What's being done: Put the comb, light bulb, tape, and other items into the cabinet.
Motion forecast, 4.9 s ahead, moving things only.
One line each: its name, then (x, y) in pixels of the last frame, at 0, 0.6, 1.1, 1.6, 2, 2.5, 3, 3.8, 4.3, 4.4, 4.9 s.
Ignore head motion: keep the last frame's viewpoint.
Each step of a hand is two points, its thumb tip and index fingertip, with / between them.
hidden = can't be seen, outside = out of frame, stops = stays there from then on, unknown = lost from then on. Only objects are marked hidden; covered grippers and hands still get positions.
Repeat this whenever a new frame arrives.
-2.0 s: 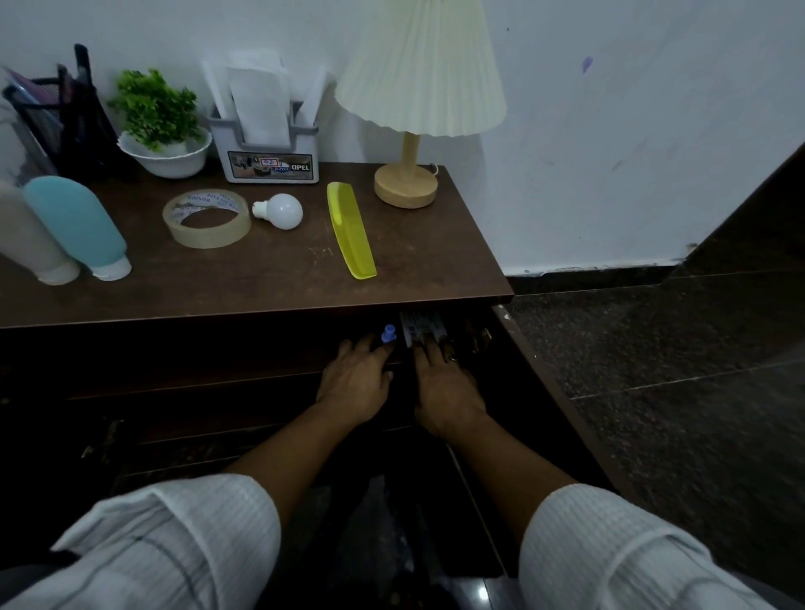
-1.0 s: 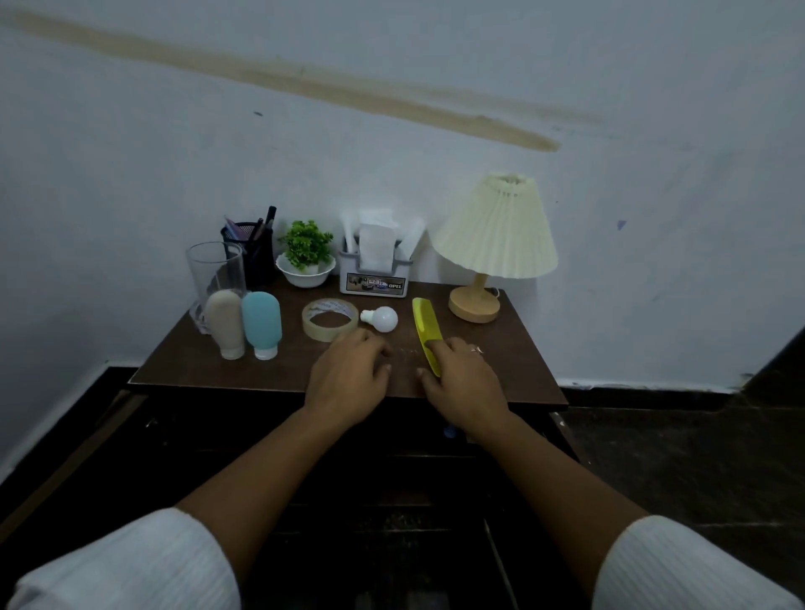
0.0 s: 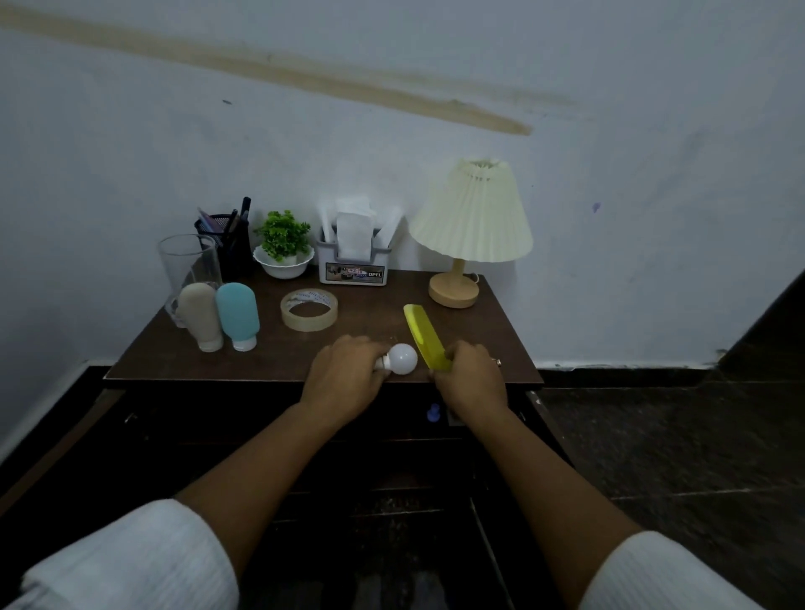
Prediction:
yellow comb: (426, 340) (420, 349) (433, 462) (415, 426) (410, 418) (406, 414) (412, 411) stops
white light bulb: (400, 360) (393, 380) (368, 459) (369, 426) (376, 421) (379, 417) (384, 409) (392, 404) (390, 400) (388, 400) (377, 402)
left hand: (388, 365)/(392, 344) (386, 400)/(380, 384) (365, 462)/(357, 451) (359, 421)/(359, 422) (376, 433)/(363, 425) (385, 427)/(366, 422) (389, 423)/(373, 419) (390, 435)/(396, 413) (392, 430)/(392, 402) (393, 433)/(393, 402) (376, 447)/(377, 423)
right hand: (430, 371)/(446, 362) (428, 383)/(438, 388) (458, 480)/(457, 480) (427, 463)/(427, 443) (419, 444)/(421, 432) (415, 478)/(404, 451) (418, 479)/(417, 436) (416, 475)/(415, 431) (413, 472)/(419, 424) (413, 474)/(418, 425) (411, 462)/(411, 435)

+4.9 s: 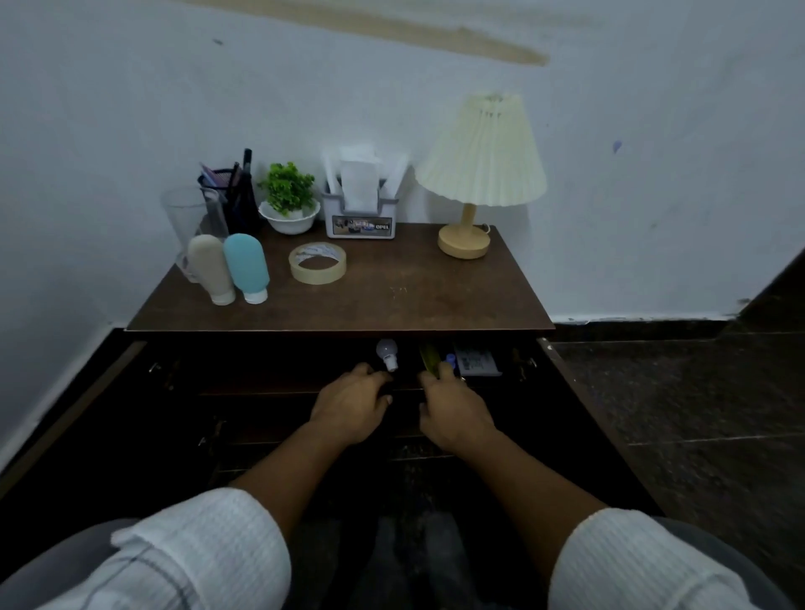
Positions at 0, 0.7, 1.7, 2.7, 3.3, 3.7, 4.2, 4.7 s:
roll of tape: (317, 263) (317, 263) (346, 373) (353, 361) stops
beige squeeze bottle: (211, 268) (211, 268) (211, 268) (211, 268) (211, 268) (211, 268) (213, 261) (232, 252)
left hand: (388, 393)/(389, 371) (320, 306)/(318, 297) (314, 382)/(310, 390) (331, 375)/(333, 356) (328, 379)/(330, 360) (268, 325)/(258, 345) (226, 283)/(192, 262) (231, 279)/(214, 259)
right hand: (423, 407)/(423, 382) (351, 299)/(354, 285) (354, 411)/(366, 388) (367, 408)/(357, 385) (379, 398)/(368, 381) (319, 342)/(317, 340) (249, 293)/(271, 259) (243, 288)/(253, 255)

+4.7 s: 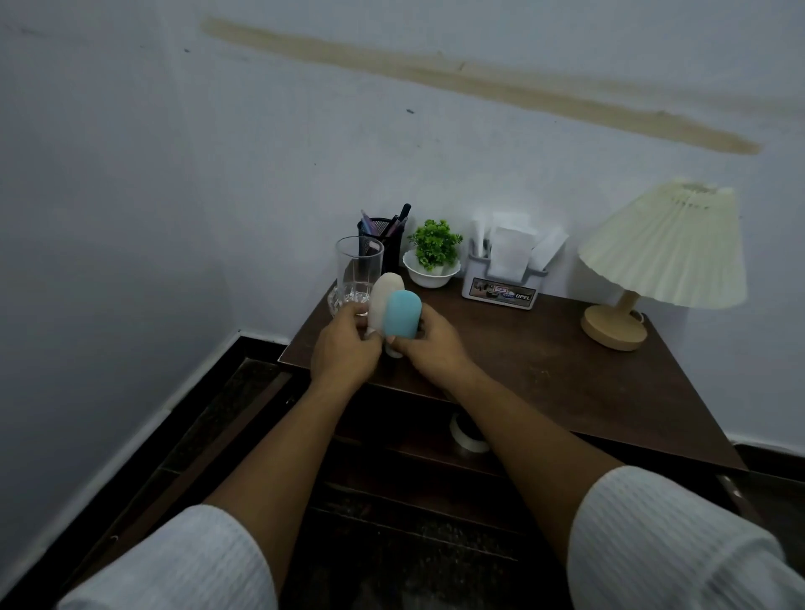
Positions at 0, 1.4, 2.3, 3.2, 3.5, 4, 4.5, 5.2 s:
beige squeeze bottle: (382, 302) (420, 419) stops
light blue squeeze bottle: (401, 318) (454, 428) (451, 425) stops
clear drinking glass: (358, 268) (358, 268) (358, 268) (358, 268) (358, 268) (358, 268) (360, 276) (414, 354)
clear glass coaster: (345, 302) (345, 302) (345, 302) (345, 302) (345, 302) (345, 302) (367, 334) (409, 394)
left hand: (379, 331)/(366, 306) (425, 426)/(407, 422) (424, 441)/(409, 429) (422, 480)/(415, 445) (387, 430)/(371, 430) (360, 300)/(334, 272) (373, 288)/(350, 260) (429, 380)/(404, 328)
right hand: (388, 341)/(400, 308) (449, 435)/(460, 428) (448, 460)/(453, 444) (445, 478)/(445, 463) (410, 435)/(411, 434) (358, 335)/(390, 299) (338, 316)/(364, 287) (377, 415)/(414, 372)

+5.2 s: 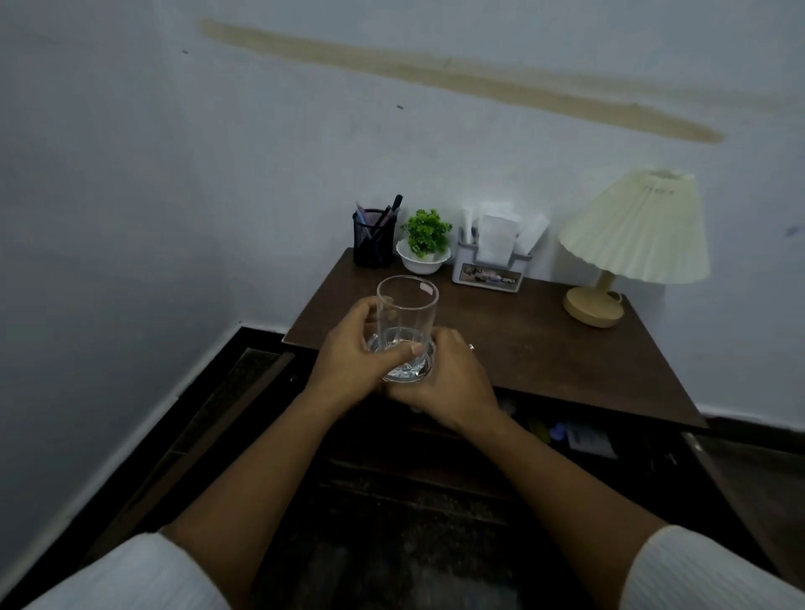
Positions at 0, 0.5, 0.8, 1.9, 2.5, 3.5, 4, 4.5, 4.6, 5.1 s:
clear drinking glass: (406, 327) (382, 424) (380, 414) (371, 389) (368, 382) (364, 380) (364, 380) (364, 380) (364, 380) hidden
clear glass coaster: (402, 362) (384, 455) (375, 437) (370, 409) (366, 393) (366, 389) (366, 389) (366, 389) (366, 389) hidden
dark wooden cabinet door: (214, 447) (214, 447) (214, 447) (214, 447) (214, 447) (214, 447) (218, 516) (261, 519) (294, 517) (365, 462)
left hand: (420, 348)/(397, 305) (402, 452)/(374, 403) (391, 441)/(371, 397) (373, 410)/(343, 389) (353, 412)/(335, 390) (340, 411)/(345, 396) (163, 444)/(185, 436) (226, 493)/(247, 496) (255, 491)/(273, 494) (388, 467)/(389, 434)
right hand: (374, 383)/(407, 347) (361, 490)/(391, 428) (354, 473)/(374, 421) (391, 432)/(392, 416) (376, 420)/(382, 397) (370, 430)/(367, 402) (279, 483)/(279, 456) (279, 525)/(267, 513) (309, 504)/(295, 512) (444, 439)/(427, 444)

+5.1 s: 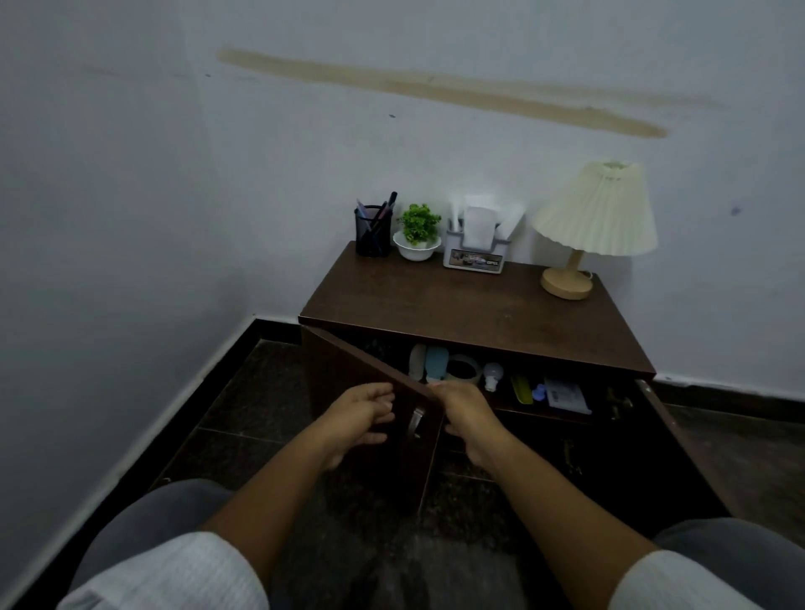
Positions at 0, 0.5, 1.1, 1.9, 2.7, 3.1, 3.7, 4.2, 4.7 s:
dark wooden cabinet door: (371, 409) (383, 391) stops
dark wooden cabinet door: (660, 465) (660, 465) (685, 526) (607, 518) (541, 422) (548, 417) (521, 407) stops
left hand: (390, 407)/(391, 386) (437, 392)/(432, 367) (612, 462)/(626, 446) (604, 519)/(627, 512) (457, 400)/(461, 382) (437, 374)/(437, 370) (443, 352)/(439, 363) (461, 273)/(450, 264) (469, 261)/(454, 247)
right hand: (435, 385)/(421, 390) (479, 381)/(473, 372) (680, 391)/(663, 395) (662, 530)/(655, 528) (491, 413)/(483, 393) (484, 383)/(480, 383) (487, 369)/(490, 383) (500, 279)/(504, 276) (493, 267)/(502, 252)

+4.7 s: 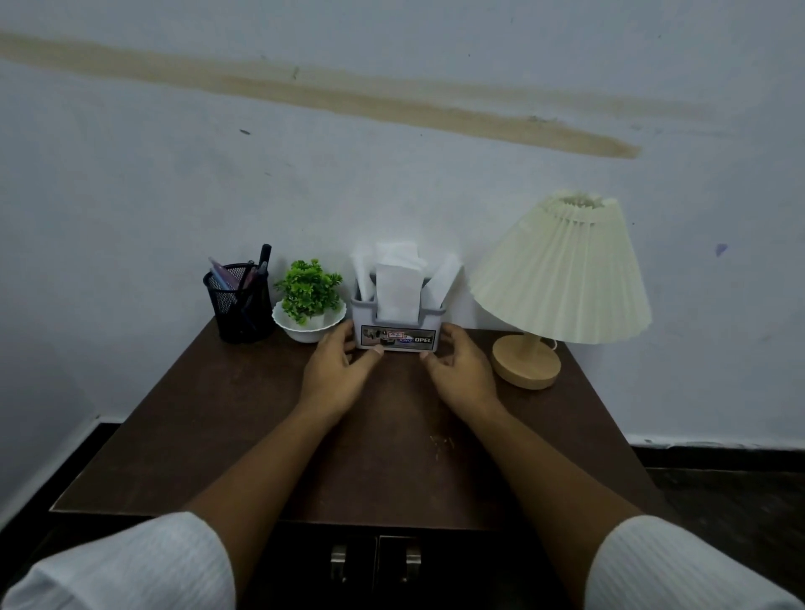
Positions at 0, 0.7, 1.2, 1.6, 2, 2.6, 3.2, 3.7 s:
left hand: (384, 349)/(364, 322) (313, 356)/(314, 343) (287, 353)/(280, 312) (273, 352)/(267, 319) (224, 340)/(226, 311) (231, 351)/(227, 319) (491, 412)/(485, 371) (510, 400)/(498, 350)
right hand: (422, 351)/(433, 325) (382, 371)/(389, 345) (319, 372)/(335, 326) (310, 377)/(317, 341) (250, 366)/(257, 323) (256, 368)/(266, 333) (559, 424)/(563, 399) (542, 402)/(554, 373)

